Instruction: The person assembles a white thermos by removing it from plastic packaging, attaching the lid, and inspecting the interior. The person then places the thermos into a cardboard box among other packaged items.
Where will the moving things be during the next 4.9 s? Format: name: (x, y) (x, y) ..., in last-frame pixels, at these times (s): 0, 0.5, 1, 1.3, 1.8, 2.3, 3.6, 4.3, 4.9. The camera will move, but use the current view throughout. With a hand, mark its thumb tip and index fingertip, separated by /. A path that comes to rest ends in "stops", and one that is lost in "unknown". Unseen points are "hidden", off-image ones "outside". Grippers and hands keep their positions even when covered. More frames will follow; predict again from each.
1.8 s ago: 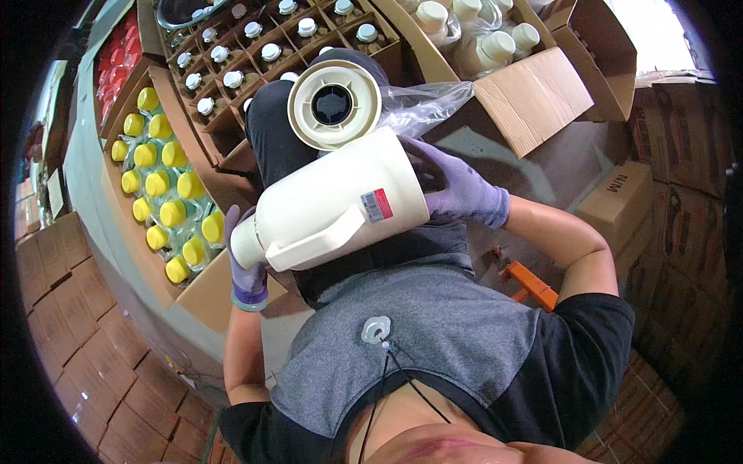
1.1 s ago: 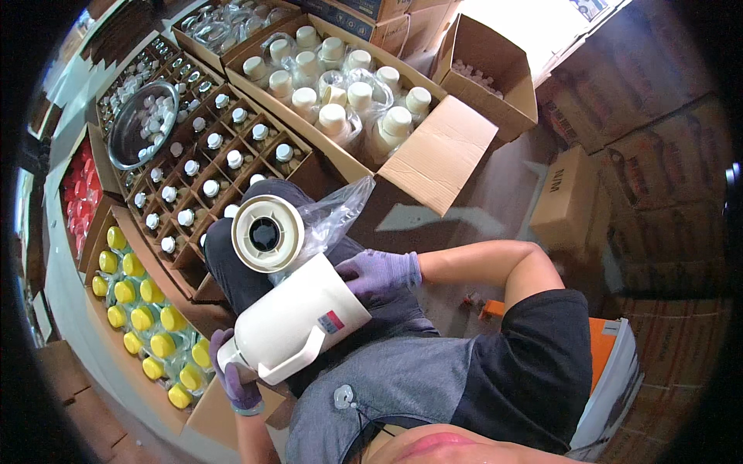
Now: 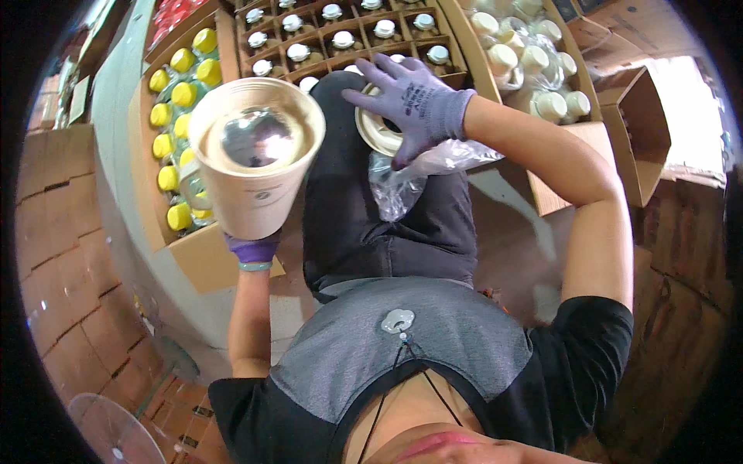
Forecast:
white thermos with handle: (253, 162) (316, 164) (315, 160) (323, 155) (331, 128) (341, 149) (354, 120) (347, 134) (338, 125)
round cream thermos base cap with black center: (381, 121) (431, 46) (380, 128) (405, 127) (467, 100) (483, 115) (494, 115) (492, 132) (474, 144)
silver glass thermos liner: (255, 138) (345, 142) hidden hidden hidden hidden hidden hidden hidden
left hand: (278, 208)/(252, 185) (255, 195)/(263, 173) (240, 190)/(257, 171) (241, 190)/(244, 169) (182, 183)/(188, 137) (171, 197)/(162, 138) (142, 187)/(177, 122) (131, 182)/(156, 146) (171, 147)/(194, 111)
right hand: (402, 151)/(347, 90) (444, 90)/outside (405, 181)/(327, 72) (418, 193)/(364, 50) (470, 121)/(428, 60) (461, 122)/(463, 60) (503, 167)/(486, 34) (493, 233)/(498, 44) (449, 246)/(494, 72)

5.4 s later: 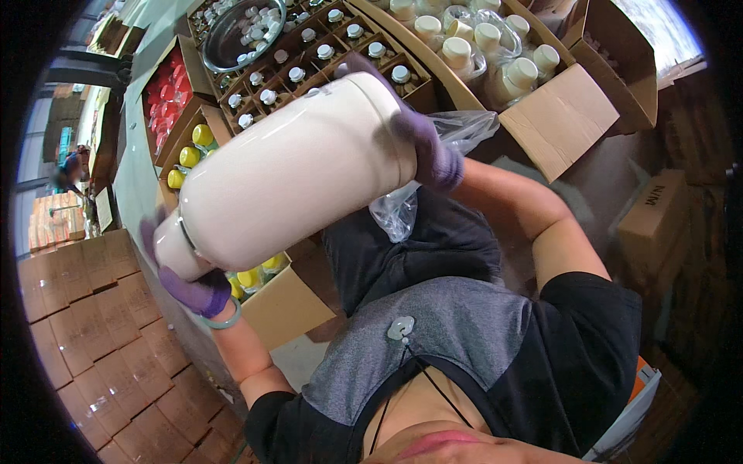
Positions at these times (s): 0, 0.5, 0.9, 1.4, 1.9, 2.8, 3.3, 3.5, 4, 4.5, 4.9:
white thermos with handle: (290, 174) (303, 229) (295, 197) (272, 204) (304, 194) (273, 198) (347, 157) (361, 185) (305, 147) (241, 193) (377, 170)
round cream thermos base cap with black center: (389, 125) (396, 139) (403, 146) (326, 178) (343, 152) (334, 155) (427, 126) (454, 158) (358, 78) (260, 118) (462, 135)
clear plastic bag: (447, 139) (447, 139) (447, 139) (447, 139) (447, 139) (447, 139) (451, 155) (444, 130) (461, 81) (413, 84) (482, 93)
left hand: (155, 267)/(156, 221) (206, 359)/(164, 294) (157, 280)/(164, 230) (246, 248)/(212, 245) (286, 244)/(260, 225) (183, 266)/(193, 240) (230, 201)/(249, 180) (246, 208)/(266, 186) (230, 215)/(250, 192) (204, 276)/(197, 260) (262, 214)/(282, 189)
right hand: (397, 121)/(344, 68) (410, 135)/(344, 111) (427, 214)/(373, 76) (376, 194)/(331, 108) (360, 160)/(345, 129) (435, 84)/(442, 55) (439, 104)/(433, 93) (420, 95)/(417, 96) (386, 140)/(372, 130) (405, 134)/(386, 131) (445, 203)/(435, 193)

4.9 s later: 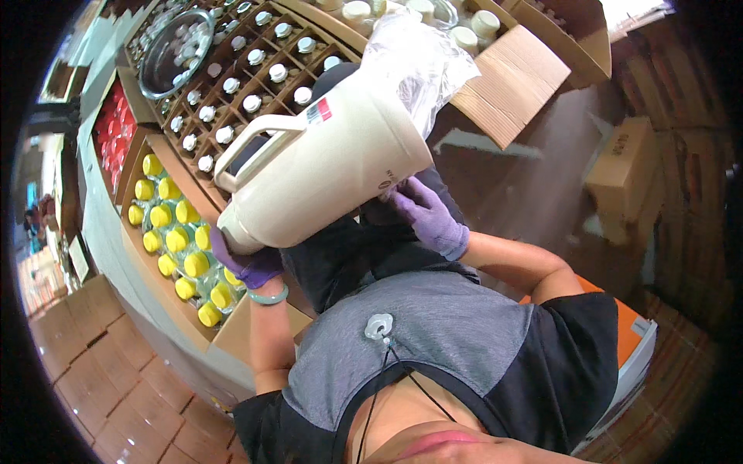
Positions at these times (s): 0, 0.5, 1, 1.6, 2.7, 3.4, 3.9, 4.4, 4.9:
white thermos with handle: (323, 166) (321, 178) (320, 177) (329, 151) (407, 62) (415, 50) (432, 65) stops
white thermos with handle: (462, 41) (462, 41) (462, 41) (462, 41) (462, 41) (462, 41) (462, 41) (468, 38) (146, 10)
round cream thermos base cap with black center: (402, 116) (387, 143) (384, 142) (416, 107) hidden hidden hidden hidden hidden
clear plastic bag: (416, 70) (436, 80) (444, 70) (488, 69) (398, 58) (415, 49) (426, 57) stops
clear plastic bag: hidden hidden hidden hidden hidden hidden hidden (466, 46) (217, 28)
left hand: (211, 233)/(228, 203) (221, 235)/(228, 210) (216, 232)/(232, 205) (220, 227)/(230, 191) (348, 149)/(276, 85) (241, 172)/(204, 163) (244, 177)/(207, 171) (243, 182)/(208, 172) (302, 138)/(239, 99)
right hand: (390, 190)/(380, 181) (385, 246)/(371, 227) (405, 133)/(416, 148) (443, 135)/(451, 130) (455, 32)/(448, 26) (447, 59)/(444, 55) (438, 41)/(445, 41) (470, 10)/(474, 0) (335, 48)/(280, 55)

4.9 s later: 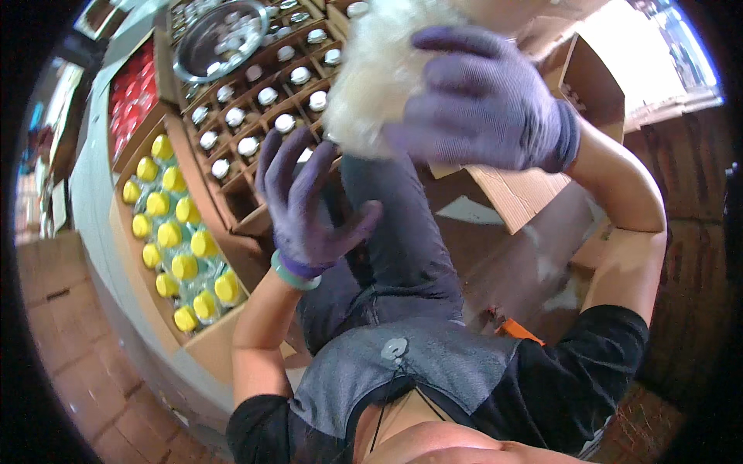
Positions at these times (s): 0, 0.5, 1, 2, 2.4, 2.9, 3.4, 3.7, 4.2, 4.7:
white thermos with handle: (401, 64) (296, 238) (329, 247) (241, 218) (268, 222) (337, 273) (349, 276) (341, 261) (333, 259) (349, 234)
round cream thermos base cap with black center: hidden hidden hidden (315, 167) (354, 167) (446, 231) (437, 246) (445, 222) (426, 218) (456, 198)
clear plastic bag: (371, 87) (314, 339) (340, 327) (354, 204) (366, 284) stops
left hand: (368, 203)/(325, 148) (315, 303)/(249, 226) (277, 331)/(220, 255) (189, 316)/(147, 278) (203, 325)/(163, 281) (256, 336)/(213, 275) (283, 294)/(287, 272) (272, 304)/(235, 251) (253, 274)/(257, 251) (256, 278)/(230, 229)
right hand: (442, 143)/(398, 133) (380, 350)/(352, 355) (373, 280)/(396, 247) (374, 218)/(365, 214) (383, 225)/(355, 136) (453, 280)/(406, 178) (462, 288)/(418, 199) (451, 250)/(404, 181) (446, 260)/(401, 176) (452, 195)/(418, 170)

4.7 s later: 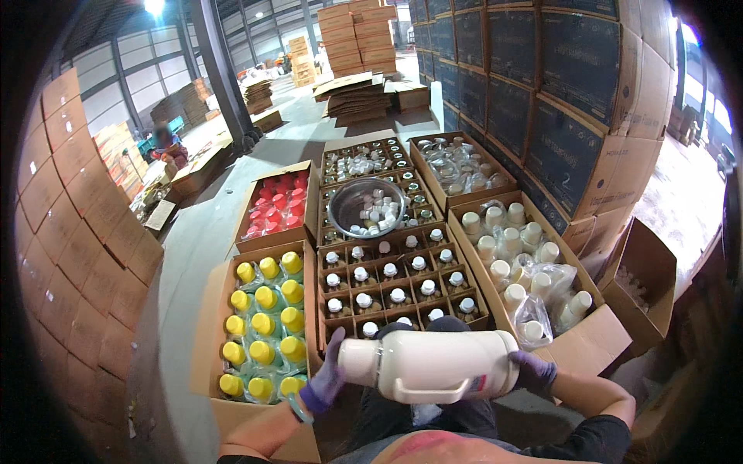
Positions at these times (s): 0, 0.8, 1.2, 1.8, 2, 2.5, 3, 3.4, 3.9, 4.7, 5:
white thermos with handle: (432, 365) (436, 364) (437, 371) (435, 359) (431, 362) (433, 380) (448, 413) (441, 409) (436, 412) (432, 401) (432, 401)
round cream thermos base cap with black center: (509, 362) (497, 381) (494, 390) (491, 381) (486, 383) (493, 376) (463, 327) (511, 325) (547, 356) (439, 316) (439, 310)
left hand: (353, 374)/(348, 338) (361, 376)/(367, 348) (376, 393)/(381, 359) (397, 380)/(396, 347) (400, 382)/(397, 348) (382, 359)/(385, 354) (430, 411)/(433, 390) (355, 386)/(355, 371) (369, 421)/(372, 396) (424, 337)/(428, 305) (424, 331)/(433, 300)
right hand: (505, 356)/(486, 344) (498, 346)/(471, 357) (495, 356)/(467, 368) (495, 349)/(461, 354) (490, 355)/(465, 359) (487, 408)/(487, 360) (468, 364)/(473, 277) (530, 337)/(514, 312) (575, 352)/(547, 334) (447, 335)/(443, 278) (456, 311)/(432, 287)

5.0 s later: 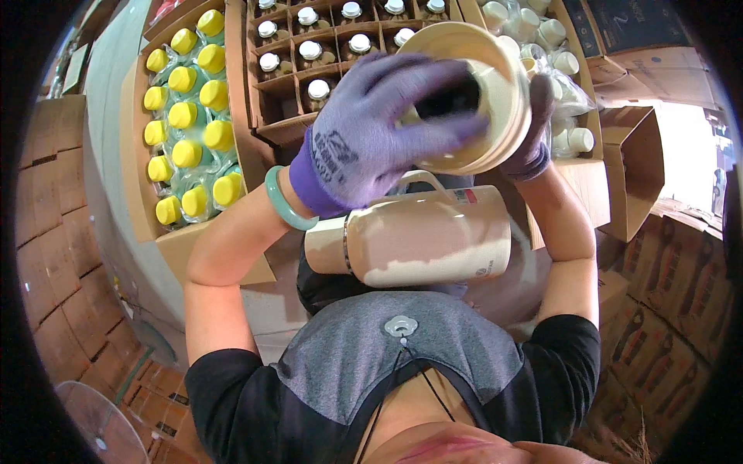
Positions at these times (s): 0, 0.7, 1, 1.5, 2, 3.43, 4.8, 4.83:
white thermos with handle: (416, 238) (416, 238) (416, 238) (416, 238) (416, 238) (415, 249) stops
round cream thermos base cap with black center: (460, 97) (449, 80) (436, 89) (377, 128) stops
silver glass thermos liner: (319, 92) (319, 92) (319, 92) (314, 91) (265, 84) hidden hidden hidden
left hand: (422, 129)/(461, 79) (410, 112)/(435, 61) (384, 95)/(413, 67) (334, 100)/(317, 83) (213, 127)/(215, 113) (335, 270)/(341, 217) (334, 275)/(310, 196) (334, 275)/(310, 196)
right hand: (511, 125)/(443, 46) (493, 80)/(441, 28) (444, 103)/(424, 28) (377, 146)/(360, 84) (428, 137)/(428, 76) (476, 260)/(480, 210) (472, 269)/(474, 223) (475, 261)/(472, 226)

